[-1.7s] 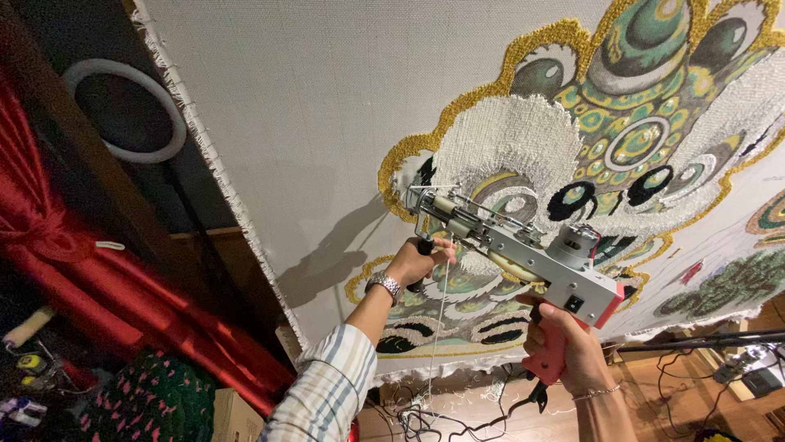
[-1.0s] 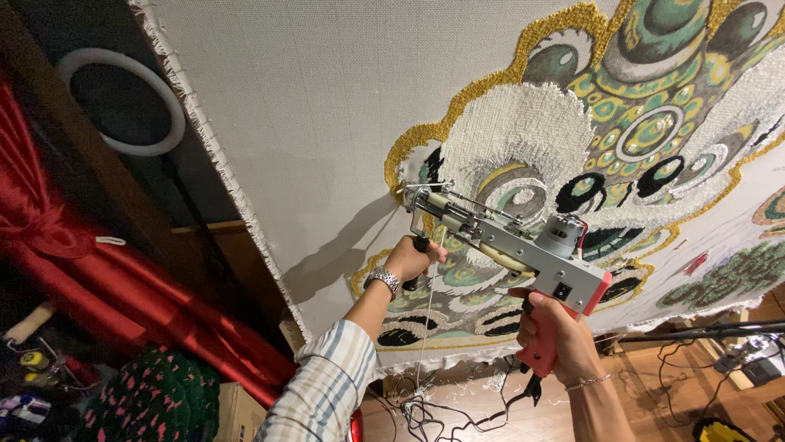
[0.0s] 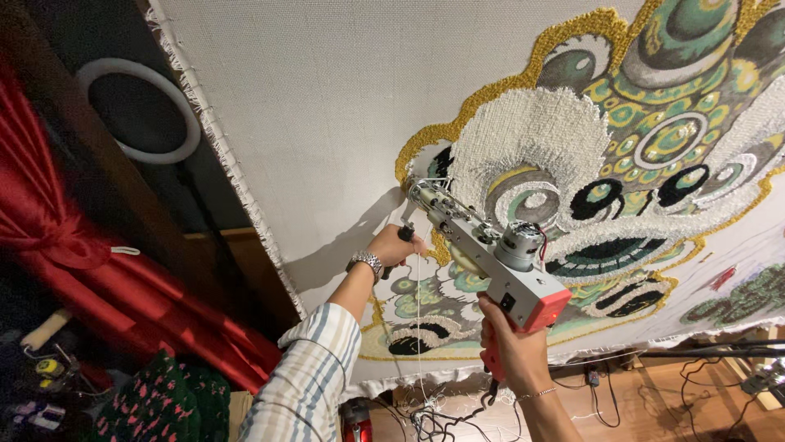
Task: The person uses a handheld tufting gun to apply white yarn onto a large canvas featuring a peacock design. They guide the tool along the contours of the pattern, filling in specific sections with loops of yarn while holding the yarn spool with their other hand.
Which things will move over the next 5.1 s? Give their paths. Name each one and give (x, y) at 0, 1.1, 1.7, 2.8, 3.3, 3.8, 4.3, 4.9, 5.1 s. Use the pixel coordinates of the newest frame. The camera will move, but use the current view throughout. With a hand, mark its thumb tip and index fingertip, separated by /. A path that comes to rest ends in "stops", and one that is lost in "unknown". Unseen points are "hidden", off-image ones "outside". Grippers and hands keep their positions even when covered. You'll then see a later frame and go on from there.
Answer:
gray and red tufting gun: (487, 262) (472, 258) (476, 253) (480, 247) (483, 244) (521, 244) (561, 266) (566, 266) (554, 266)
white yarn strand: (418, 319) (435, 323) (441, 307) (440, 295) (423, 289) (472, 303) (480, 320) (470, 324) (460, 327)
left hand: (422, 243)/(420, 252) (383, 214)/(377, 213) (385, 209)/(376, 209) (384, 202)/(375, 200) (390, 199)/(384, 201) (456, 231)/(453, 222) (486, 242)/(476, 233) (476, 247)/(476, 252) (471, 248)/(474, 254)
right hand: (483, 304)/(482, 303) (463, 297)/(463, 309) (467, 292)/(466, 300) (468, 285)/(471, 298) (470, 284)/(472, 301) (528, 297)/(514, 290) (576, 318)/(555, 305) (581, 320)/(549, 306) (572, 319)/(541, 311)

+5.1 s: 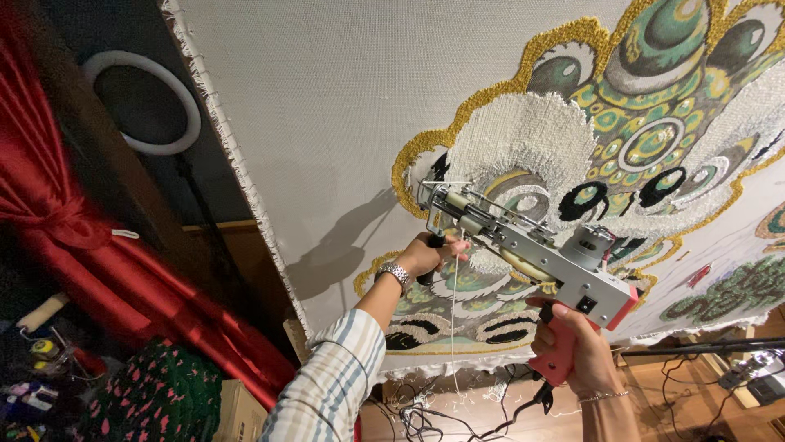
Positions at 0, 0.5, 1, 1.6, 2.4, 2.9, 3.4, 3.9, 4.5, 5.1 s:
gray and red tufting gun: (543, 260) (533, 258) (526, 249) (499, 243) (475, 241) (478, 236) (481, 230) (483, 232) (525, 234) (553, 252)
white yarn strand: (453, 319) (443, 322) (442, 317) (436, 309) (454, 295) (452, 290) (448, 281) (448, 281) (464, 296) (466, 313)
left hand: (464, 243)/(467, 250) (453, 255)/(455, 259) (448, 252)/(446, 258) (440, 235)/(424, 243) (403, 213)/(394, 213) (403, 210)/(391, 212) (406, 203)/(396, 202) (408, 204)/(398, 203) (463, 220)/(461, 222) (476, 236)/(473, 234)
right hand: (559, 309)/(531, 303) (548, 304)/(524, 303) (538, 294)/(517, 296) (494, 279)/(494, 281) (471, 278)/(475, 288) (474, 274)/(476, 285) (476, 267)/(478, 280) (479, 272)/(479, 277) (535, 283)/(520, 277) (566, 303)/(542, 296)

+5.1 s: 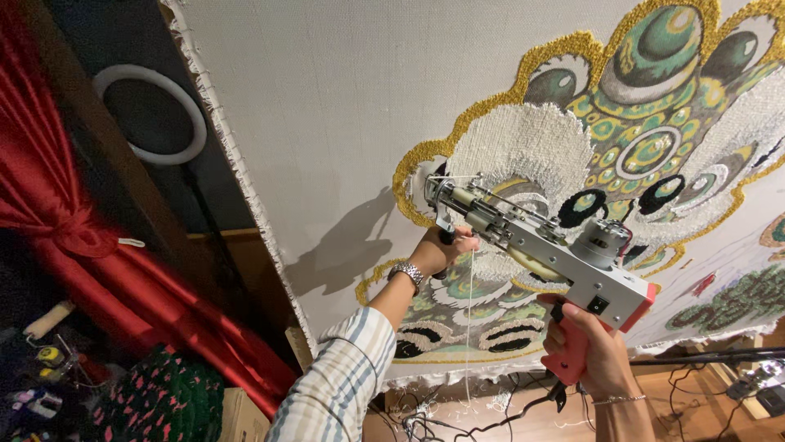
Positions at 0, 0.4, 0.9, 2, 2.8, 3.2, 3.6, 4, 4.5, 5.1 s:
gray and red tufting gun: (554, 258) (536, 268) (532, 274) (482, 263) (470, 258) (473, 253) (475, 247) (476, 248) (480, 248) (483, 248)
white yarn strand: (469, 319) (460, 332) (450, 338) (452, 323) (437, 306) (442, 298) (446, 287) (457, 281) (465, 282) (467, 286)
left hand: (477, 242)/(474, 241) (465, 258)/(462, 265) (459, 269)/(456, 271) (427, 246)/(410, 251) (398, 227)/(391, 230) (400, 221)/(394, 221) (399, 214)/(391, 220) (401, 214)/(393, 218) (403, 211)/(394, 220) (405, 215)/(400, 219)
right hand: (568, 308)/(544, 302) (553, 315)/(534, 307) (545, 317)/(525, 317) (479, 303)/(479, 304) (467, 295)/(473, 315) (469, 290)/(473, 312) (469, 286)/(476, 311) (470, 284)/(477, 313) (475, 287)/(475, 304) (479, 287)/(476, 292)

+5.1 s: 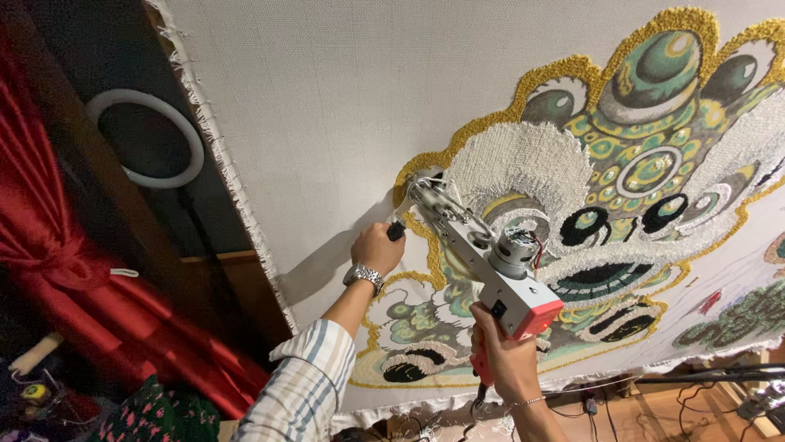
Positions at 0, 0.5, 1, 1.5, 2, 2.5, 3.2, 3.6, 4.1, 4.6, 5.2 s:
gray and red tufting gun: (481, 269) (536, 277) (567, 295) (603, 273) (443, 277) (456, 359) (431, 351) (498, 298) (594, 318) (606, 330) (559, 307)
white yarn strand: (466, 307) (498, 331) (496, 353) (504, 358) (445, 348) (676, 339) (391, 398) (421, 379) (462, 353) (472, 372) (445, 363)
left hand: (402, 235)/(398, 239) (469, 257)/(459, 263) (487, 282)/(478, 275) (499, 283)/(507, 287) (383, 281)/(387, 284) (394, 341)/(396, 332) (362, 343)/(362, 347) (415, 311)/(419, 320) (484, 294)/(493, 291) (497, 304)/(493, 302) (474, 291)/(469, 287)
right hand: (476, 310)/(473, 314) (544, 331)/(527, 316) (589, 353)/(563, 342) (516, 340)/(506, 333) (779, 412)/outside outside/(751, 108) (578, 354)/(550, 313) (578, 382)/(553, 358) (632, 364)/(606, 375) (636, 373)/(622, 376) (577, 349)/(566, 358)

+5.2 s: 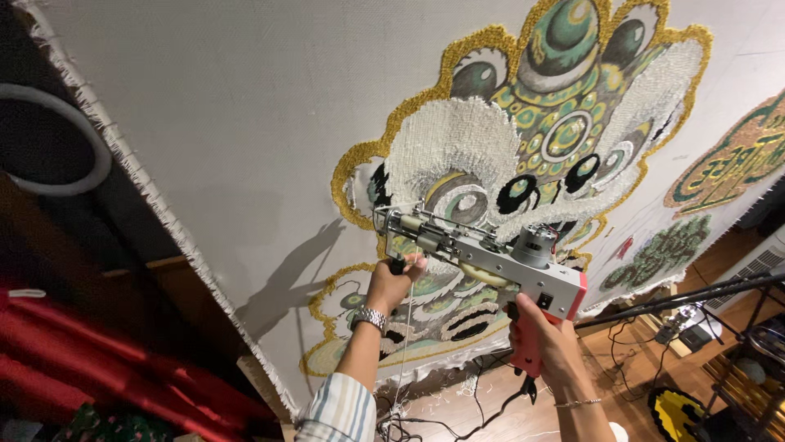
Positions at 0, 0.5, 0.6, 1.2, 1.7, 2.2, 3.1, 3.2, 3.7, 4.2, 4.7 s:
gray and red tufting gun: (503, 265) (483, 262) (482, 261) (474, 258) (448, 259) (424, 264) (424, 255) (425, 253) (426, 246) (428, 245) (437, 249)
white yarn strand: (406, 338) (392, 341) (391, 339) (389, 337) (388, 328) (381, 319) (384, 303) (392, 300) (386, 291) (392, 291) (389, 302)
left hand: (425, 264)/(420, 261) (411, 261)/(405, 268) (411, 260)/(405, 265) (406, 257)/(402, 261) (386, 248)/(374, 268) (367, 242)/(354, 257) (365, 229)/(351, 242) (365, 229)/(351, 242) (365, 219)/(351, 232) (365, 217)/(351, 227) (383, 222)/(375, 227)
right hand: (521, 299)/(514, 311) (500, 293)/(500, 298) (499, 291)/(498, 297) (488, 286)/(490, 293) (454, 289)/(456, 297) (424, 300)/(426, 306) (422, 290)/(422, 296) (421, 289)/(422, 294) (423, 283)/(425, 289) (425, 283)/(426, 289) (436, 285)/(437, 293)

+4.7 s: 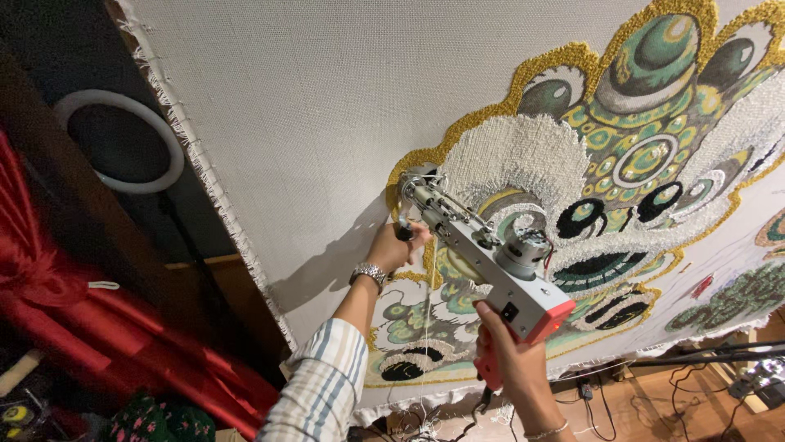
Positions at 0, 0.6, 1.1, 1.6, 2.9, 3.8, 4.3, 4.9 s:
gray and red tufting gun: (486, 269) (559, 273) (537, 286) (527, 294) (468, 286) (468, 280) (468, 272) (471, 266)
white yarn strand: (428, 317) (444, 327) (438, 350) (427, 361) (422, 335) (435, 325) (430, 319) (434, 313)
left hand: (430, 234)/(421, 238) (467, 251)/(465, 256) (457, 274)/(457, 280) (450, 289)/(449, 294) (427, 257)/(425, 263) (424, 243)/(419, 248) (423, 234)/(419, 240) (424, 228)/(419, 233)
right hand: (482, 309)/(482, 317) (574, 323)/(558, 316) (552, 337)/(532, 333) (542, 343)/(524, 342) (469, 324)/(477, 341) (464, 314)/(471, 339) (465, 309)/(467, 327) (465, 304)/(473, 336)

